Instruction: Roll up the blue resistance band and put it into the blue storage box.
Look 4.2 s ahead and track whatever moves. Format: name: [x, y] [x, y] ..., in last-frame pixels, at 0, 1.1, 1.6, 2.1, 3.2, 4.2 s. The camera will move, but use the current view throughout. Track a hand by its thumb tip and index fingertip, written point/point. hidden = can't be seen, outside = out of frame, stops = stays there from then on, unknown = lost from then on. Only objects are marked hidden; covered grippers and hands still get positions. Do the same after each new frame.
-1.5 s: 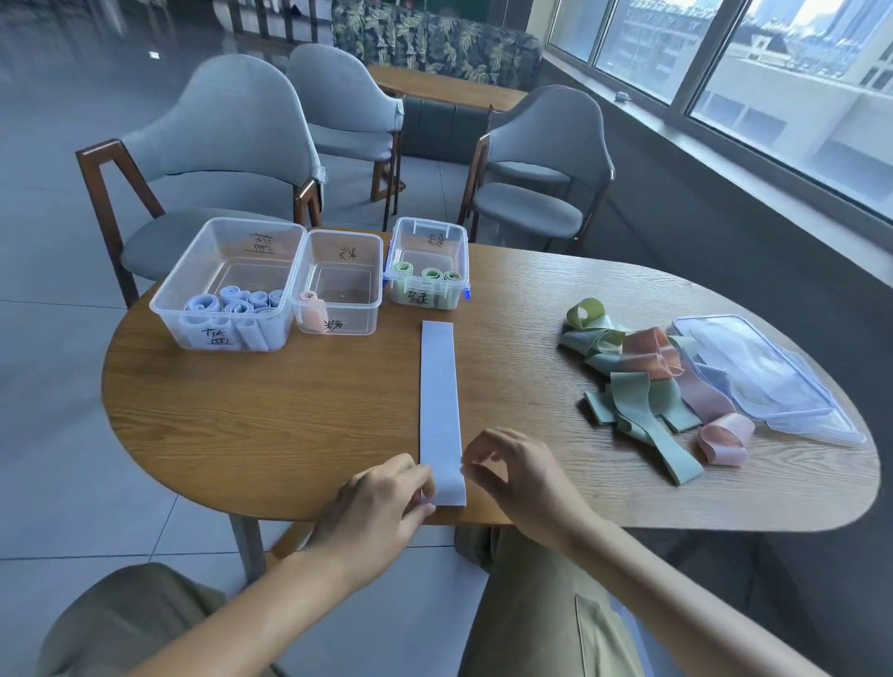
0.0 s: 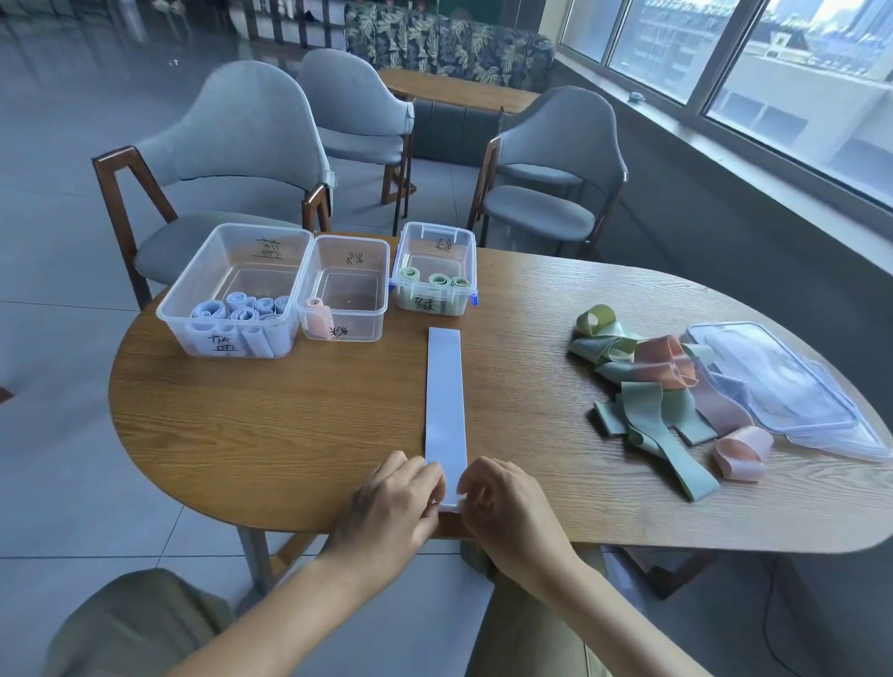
blue resistance band: [445, 419] [445, 417] [445, 413] [443, 409] [442, 396] [441, 382]
left hand: [431, 507]/[432, 504] [440, 481]/[436, 486] [432, 486]/[430, 484] [420, 502]/[429, 480] [397, 470]/[388, 427] [395, 470]/[388, 430]
right hand: [470, 499]/[462, 499] [467, 492]/[462, 504] [465, 477]/[462, 479] [461, 462]/[470, 469] [452, 491]/[454, 456] [448, 458]/[446, 421]

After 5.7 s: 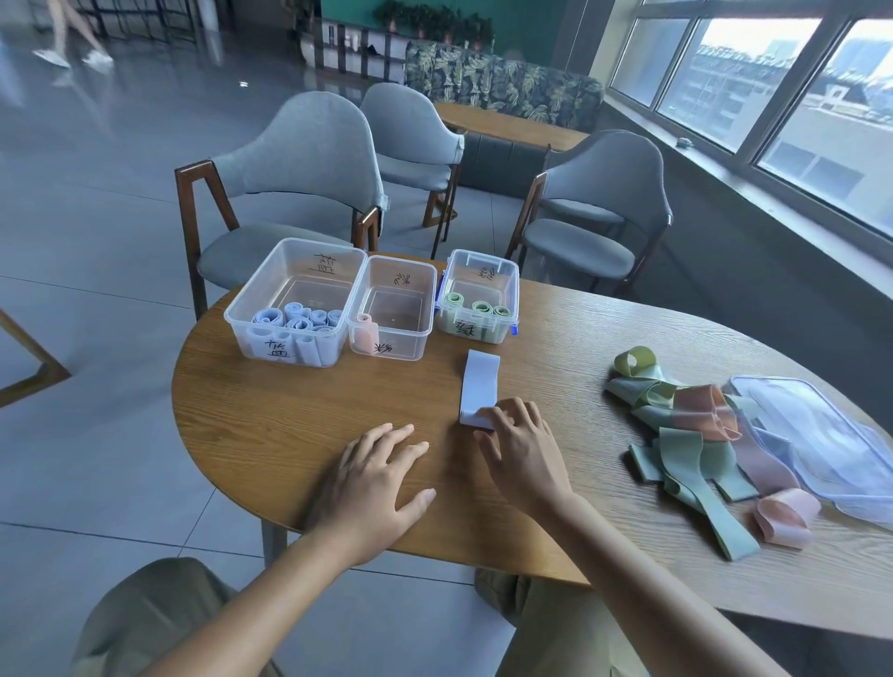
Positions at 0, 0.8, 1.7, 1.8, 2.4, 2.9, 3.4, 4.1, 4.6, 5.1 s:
blue resistance band: [479, 391] [481, 395] [481, 472] [481, 472] [483, 464] [484, 456] [484, 448] stops
left hand: [429, 488]/[424, 448] [429, 489]/[425, 449] [428, 489]/[424, 450] [429, 488]/[423, 448] [429, 489]/[423, 449] [429, 490]/[423, 450] [430, 479]/[427, 445] [460, 477]/[465, 424] [465, 477]/[463, 427] [471, 471]/[459, 427]
right hand: [482, 434]/[486, 420] [494, 432]/[493, 416] [505, 525]/[491, 509] [512, 547]/[491, 512] [500, 519]/[489, 493] [488, 508]/[492, 467] [482, 490]/[491, 449] [493, 469]/[517, 435] [494, 475]/[518, 437] [498, 477]/[519, 442]

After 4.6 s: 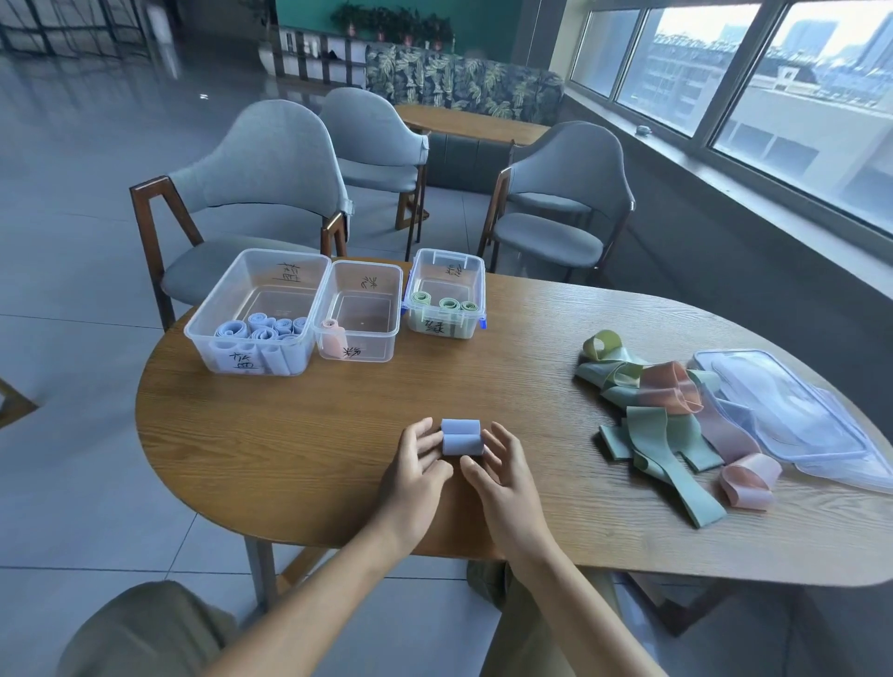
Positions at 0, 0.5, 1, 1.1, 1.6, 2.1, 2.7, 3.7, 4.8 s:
blue resistance band: [462, 437] [461, 438] [460, 441] [461, 440] [459, 433] [459, 424] [454, 407] [397, 391] [242, 273]
left hand: [438, 471]/[433, 422] [443, 465]/[430, 422] [448, 468]/[447, 431] [445, 474]/[452, 438] [438, 456]/[448, 415] [438, 436]/[450, 407] [448, 418]/[442, 400] [374, 427]/[368, 395] [315, 429]/[311, 397]
right hand: [466, 466]/[488, 427] [470, 468]/[489, 432] [464, 471]/[470, 442] [466, 473]/[467, 445] [474, 473]/[469, 439] [477, 443]/[467, 412] [471, 419]/[471, 394] [417, 388]/[411, 375] [255, 269]/[264, 261]

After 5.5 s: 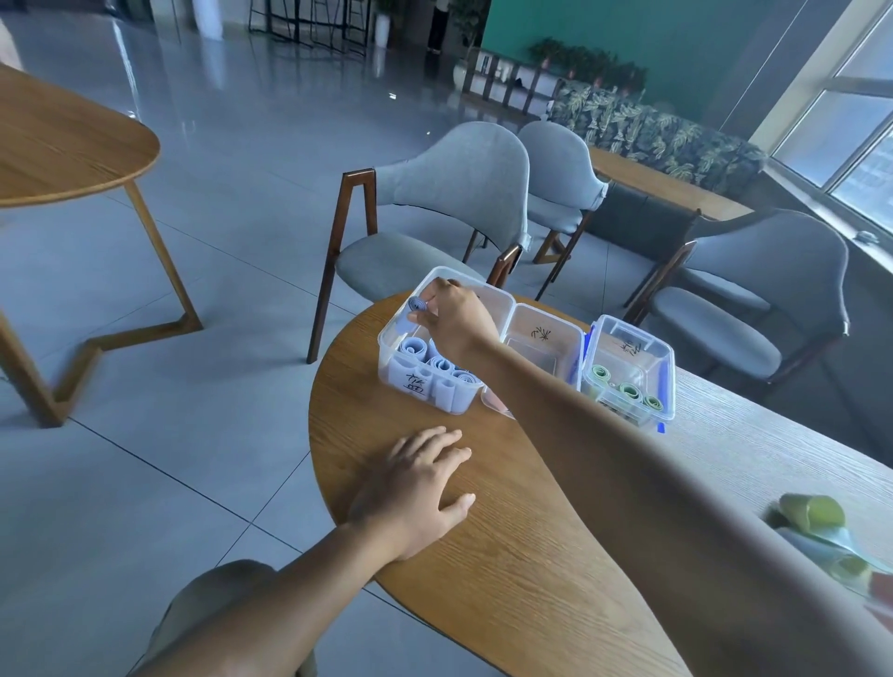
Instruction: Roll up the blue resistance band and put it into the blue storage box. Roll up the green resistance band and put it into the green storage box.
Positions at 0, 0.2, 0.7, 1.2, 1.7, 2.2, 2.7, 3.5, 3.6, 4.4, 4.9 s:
blue resistance band: [419, 304] [418, 306] [410, 314] [401, 330] stops
green resistance band: outside outside outside outside outside outside outside outside outside outside [768, 595]
right hand: [414, 310]/[429, 300] [417, 309]/[432, 299] [411, 313]/[429, 314] [400, 335]/[421, 317] [411, 321]/[425, 312] [436, 324]/[433, 316] [524, 407]/[524, 391] [776, 613]/[779, 595] [819, 638]/[828, 609] outside/[875, 632] [756, 514]/[741, 507]

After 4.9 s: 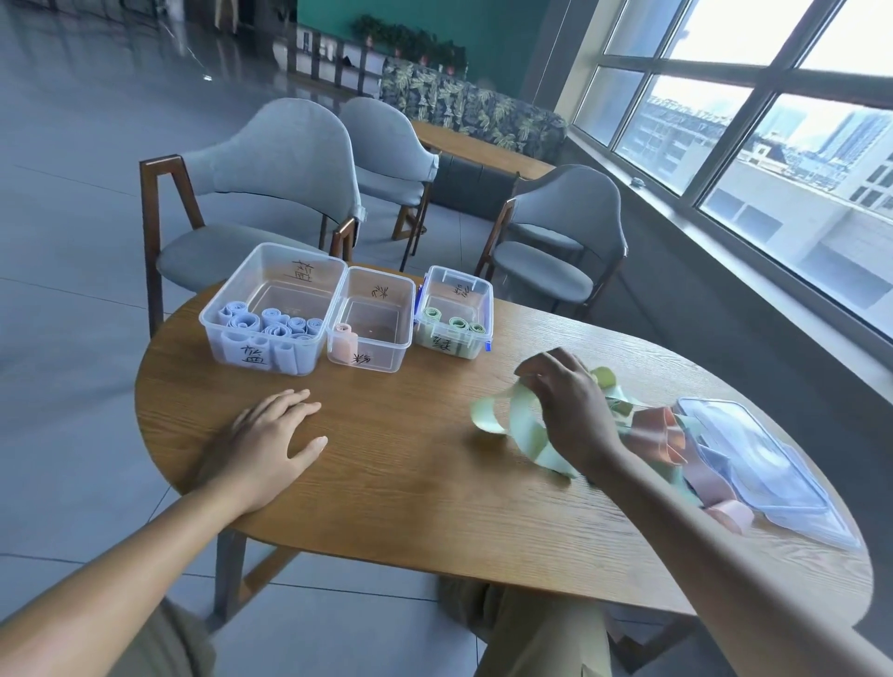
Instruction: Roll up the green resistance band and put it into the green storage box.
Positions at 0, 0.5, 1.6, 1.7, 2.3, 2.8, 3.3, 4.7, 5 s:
green resistance band: [526, 423] [474, 443] [480, 472] [481, 473] [490, 452] [483, 446] [469, 434] [454, 461] [453, 460]
left hand: [323, 438]/[317, 408] [323, 437]/[319, 409] [450, 454]/[448, 445] [450, 456]/[451, 445] [403, 443]/[413, 433] [384, 458]/[382, 463] [430, 510]/[428, 507] [436, 543]/[431, 540] [434, 546]/[429, 548]
right hand: [529, 378]/[520, 377] [478, 422]/[470, 401] [509, 442]/[510, 437] [496, 442]/[506, 450] [571, 427]/[567, 429] [576, 396]/[570, 394] [518, 346]/[501, 334] [474, 482]/[472, 475] [458, 551]/[455, 551]

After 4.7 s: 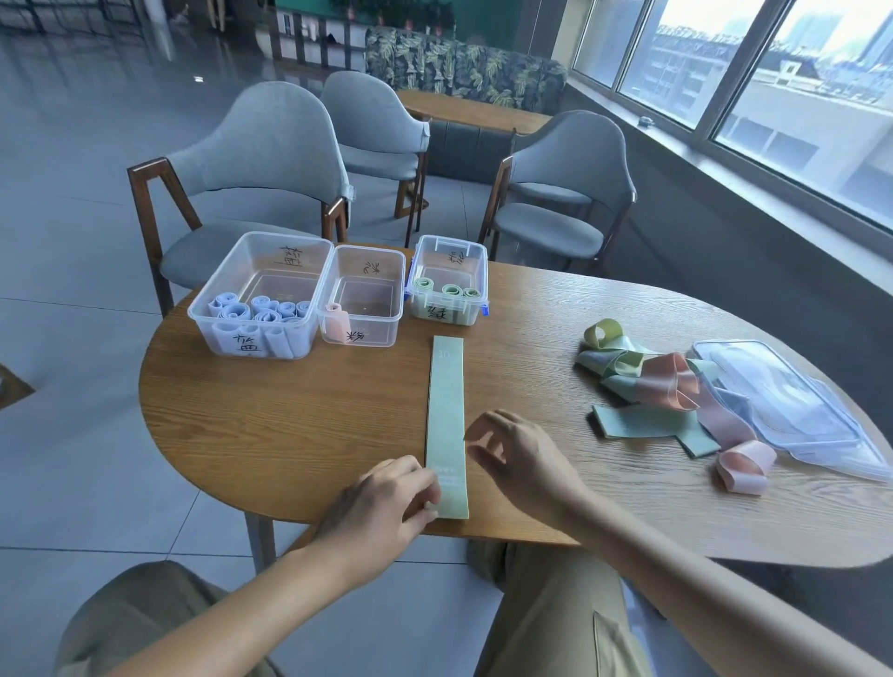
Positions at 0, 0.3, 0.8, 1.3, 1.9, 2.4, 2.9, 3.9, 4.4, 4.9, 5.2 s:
green resistance band: [446, 426] [446, 425] [447, 425] [447, 422] [447, 420] [447, 419] [448, 416] [448, 405] [442, 397] [444, 391] [445, 386]
left hand: [436, 507]/[430, 504] [434, 510]/[429, 511] [443, 510]/[432, 507] [441, 497]/[434, 497] [434, 520]/[434, 514] [435, 498]/[428, 501] [435, 481]/[433, 480] [424, 481]/[421, 446] [404, 470]/[396, 427] stops
right hand: [470, 444]/[468, 438] [458, 512]/[456, 513] [459, 510]/[460, 517] [458, 498]/[460, 505] [465, 498]/[464, 498] [460, 499]/[459, 507] [461, 480]/[458, 475] [453, 488]/[453, 462] [446, 478]/[452, 448] [449, 465]/[456, 429] [447, 456]/[454, 431]

